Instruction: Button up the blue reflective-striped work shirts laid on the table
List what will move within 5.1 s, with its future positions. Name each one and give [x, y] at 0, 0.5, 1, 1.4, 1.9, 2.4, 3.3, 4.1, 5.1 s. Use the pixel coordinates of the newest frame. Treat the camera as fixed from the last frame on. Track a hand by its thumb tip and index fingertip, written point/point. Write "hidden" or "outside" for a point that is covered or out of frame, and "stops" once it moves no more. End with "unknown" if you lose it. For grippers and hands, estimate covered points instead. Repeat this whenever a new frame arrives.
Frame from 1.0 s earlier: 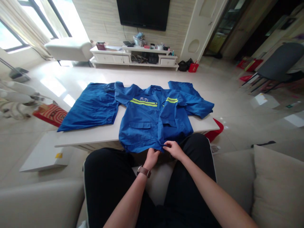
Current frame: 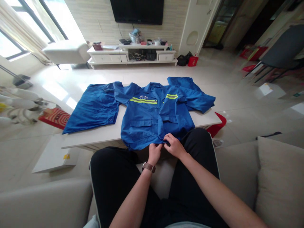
left hand: [163, 144]/[162, 148] [164, 142]/[165, 143] [163, 144]/[164, 147] [164, 142]/[166, 143] [163, 141]/[164, 143] [161, 141]/[163, 145] [154, 149]/[151, 154] [158, 133]/[159, 130] [157, 128]/[158, 129]
right hand: [166, 145]/[163, 143] [167, 141]/[165, 141] [165, 143]/[164, 143] [166, 141]/[165, 141] [166, 141]/[164, 141] [165, 141]/[164, 143] [164, 142]/[162, 141] [166, 123]/[165, 125] [163, 125]/[165, 124]

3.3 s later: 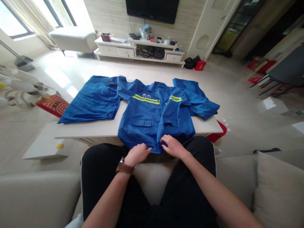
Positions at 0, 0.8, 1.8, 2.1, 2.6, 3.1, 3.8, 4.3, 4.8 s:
left hand: [151, 151]/[147, 156] [157, 135]/[159, 132] [157, 129]/[158, 131] [164, 124]/[163, 126] [167, 126]/[166, 128] [164, 122]/[163, 125] [163, 126]/[162, 127] [163, 126]/[162, 127] [160, 125]/[159, 126]
right hand: [163, 145]/[160, 144] [167, 125]/[165, 127] [163, 127]/[165, 126] [164, 125]/[167, 123] [165, 122]/[165, 119] [166, 121]/[164, 122] [165, 124]/[162, 125] [165, 125]/[161, 126] [166, 127]/[165, 127]

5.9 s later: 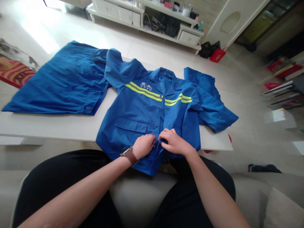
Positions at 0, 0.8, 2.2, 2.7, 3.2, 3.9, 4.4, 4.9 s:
left hand: [152, 144]/[154, 145] [156, 143]/[158, 143] [157, 136]/[153, 132] [157, 139]/[155, 132] [155, 138]/[159, 132] [155, 141]/[158, 135] [155, 143]/[158, 142] [166, 130]/[164, 128]
right hand: [162, 143]/[159, 143] [161, 141]/[158, 138] [161, 136]/[159, 138] [160, 135]/[158, 136] [159, 138]/[158, 136] [163, 136]/[160, 133] [169, 131]/[167, 130] [173, 128]/[169, 127]

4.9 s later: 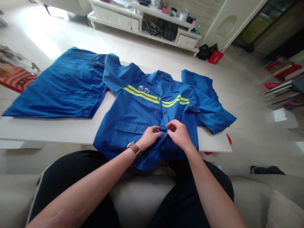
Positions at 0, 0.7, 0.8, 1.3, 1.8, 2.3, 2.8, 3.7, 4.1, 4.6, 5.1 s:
left hand: [163, 133]/[161, 130] [161, 130]/[163, 128] [160, 129]/[162, 126] [159, 125]/[158, 125] [153, 127]/[155, 127] [154, 125]/[156, 126] [159, 122]/[156, 125] [155, 124]/[157, 124] [156, 123]/[155, 125] [154, 126]/[154, 126] [153, 125]/[153, 126]
right hand: [170, 130]/[166, 129] [165, 124]/[158, 120] [166, 125]/[159, 120] [165, 125]/[161, 122] [163, 124]/[160, 121] [159, 123]/[156, 121] [159, 124]/[156, 120] [159, 126]/[159, 126] [159, 126]/[159, 126] [157, 126]/[157, 126] [157, 127]/[156, 127]

